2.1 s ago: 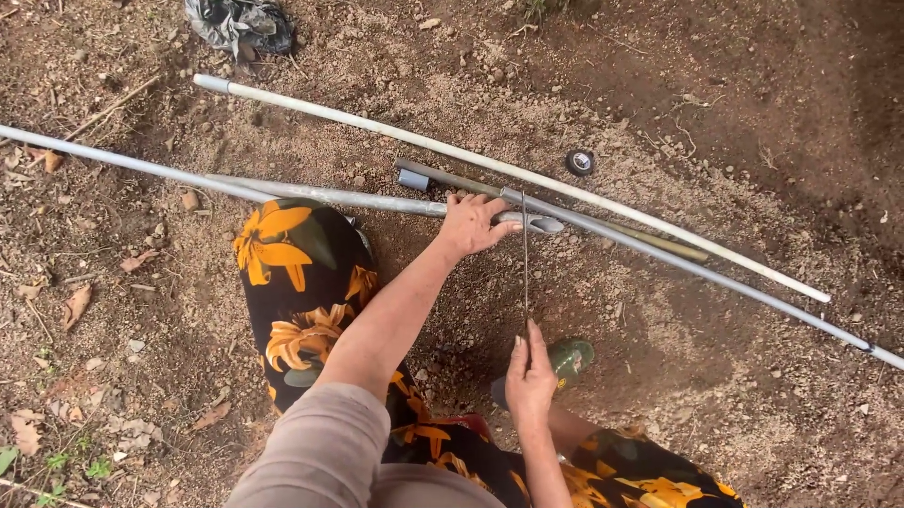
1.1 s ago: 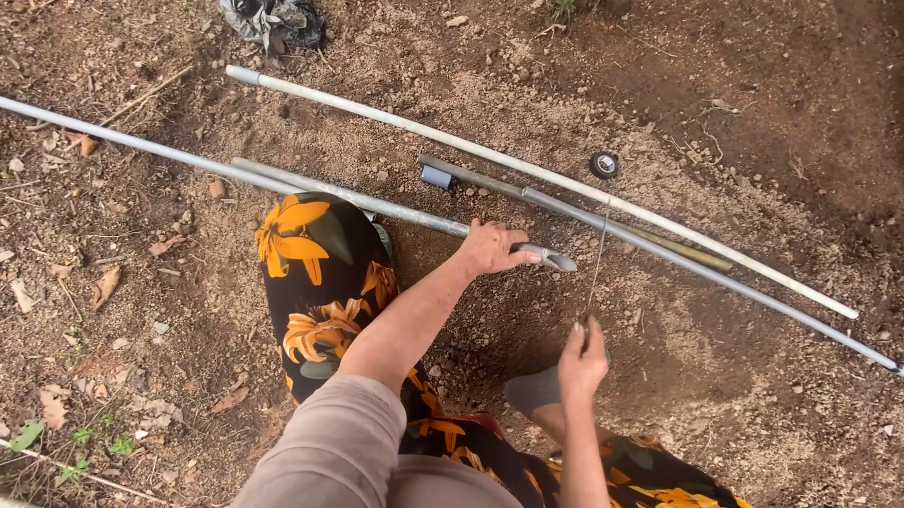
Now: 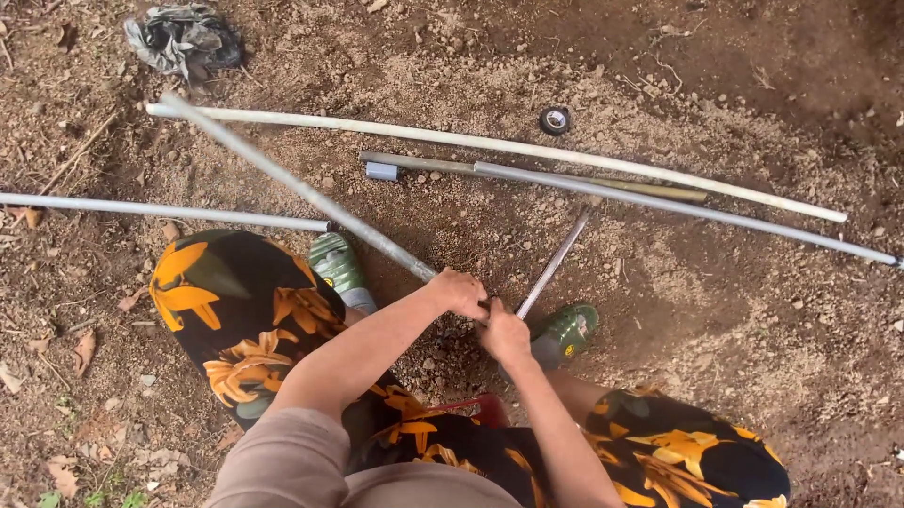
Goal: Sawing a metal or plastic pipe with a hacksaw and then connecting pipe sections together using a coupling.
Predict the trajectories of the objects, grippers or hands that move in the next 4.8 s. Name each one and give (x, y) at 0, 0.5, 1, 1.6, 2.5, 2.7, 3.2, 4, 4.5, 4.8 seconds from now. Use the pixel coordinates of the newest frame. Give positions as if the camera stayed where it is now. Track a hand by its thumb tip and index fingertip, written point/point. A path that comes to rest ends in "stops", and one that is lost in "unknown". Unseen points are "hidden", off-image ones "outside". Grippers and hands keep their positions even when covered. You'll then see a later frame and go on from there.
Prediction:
short grey pipe with slanted cut end: (328, 206) (402, 162) (450, 164) (445, 156) (320, 134) (321, 141) (304, 155) (291, 158) stops
long blue-grey pipe with coupling: (148, 209) (148, 209) (148, 209) (148, 209) (148, 209) (148, 209) (148, 209) (148, 209) outside (5, 211)
left hand: (488, 320)/(475, 310) (470, 211)/(446, 184) (405, 133)/(410, 111) (400, 123)/(402, 94) (395, 137)/(391, 106) (384, 146)/(379, 109) (327, 151)/(329, 118) (326, 154)/(332, 118) (334, 155)/(339, 121) (343, 164)/(335, 136)
right hand: (474, 327)/(486, 313) (467, 319)/(481, 316) (463, 311)/(474, 316) (461, 313)/(471, 312) (423, 225)/(428, 200) (390, 237)/(386, 220) (304, 255)/(302, 246) (311, 244)/(311, 231) (331, 241)/(334, 227) (370, 243)/(373, 228)

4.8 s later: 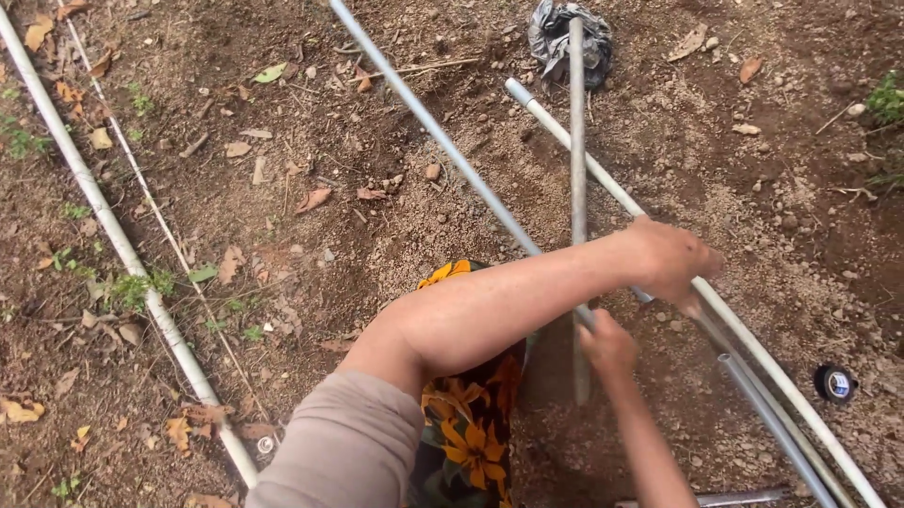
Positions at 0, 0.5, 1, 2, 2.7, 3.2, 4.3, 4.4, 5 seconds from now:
long blue-grey pipe with coupling: (455, 155) (603, 173) (462, 129) (483, 155) (503, 149) (503, 147) (632, 270) (653, 279) (887, 269)
long plain blue-grey pipe: (781, 433) (781, 433) (781, 433) outside outside outside outside outside outside
left hand: (696, 318)/(703, 282) (680, 347)/(685, 309) (631, 278)/(632, 276) (662, 306)/(663, 300) (673, 325)/(675, 320) (658, 328)/(668, 316) (712, 466)/(728, 466) (760, 500)/(771, 494) (876, 302)/(877, 287)
right hand: (580, 328)/(593, 318) (708, 421)/(715, 428) (725, 407)/(723, 406) (831, 465)/(795, 455) (832, 499)/(803, 489) (837, 493)/(810, 484) (659, 348)/(682, 298) (722, 357)/(701, 323) outside

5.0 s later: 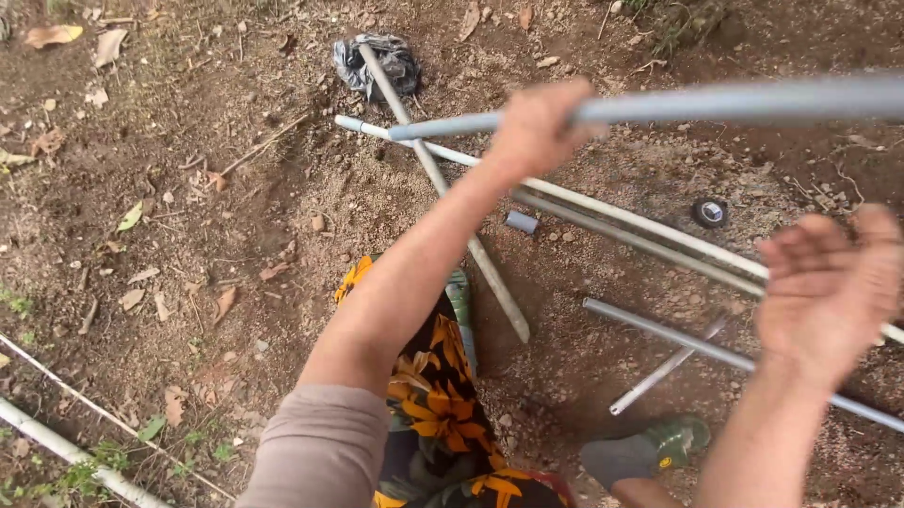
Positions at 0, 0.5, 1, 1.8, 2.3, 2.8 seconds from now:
long blue-grey pipe with coupling: (636, 107) (342, 40) (339, 78) (479, 60) (465, 66) (445, 70)
long plain blue-grey pipe: (749, 364) (748, 357) (773, 340) outside outside outside
left hand: (600, 133)/(594, 122) outside/(360, 15) (322, 35)/(344, 57) (486, 22)/(502, 50) (475, 23)/(488, 60) (456, 31)/(473, 66)
right hand: (877, 216)/(862, 205) (620, 296)/(610, 303) (652, 275)/(643, 282) (814, 308)/(792, 295) (795, 296)/(770, 282) (781, 289)/(761, 277)

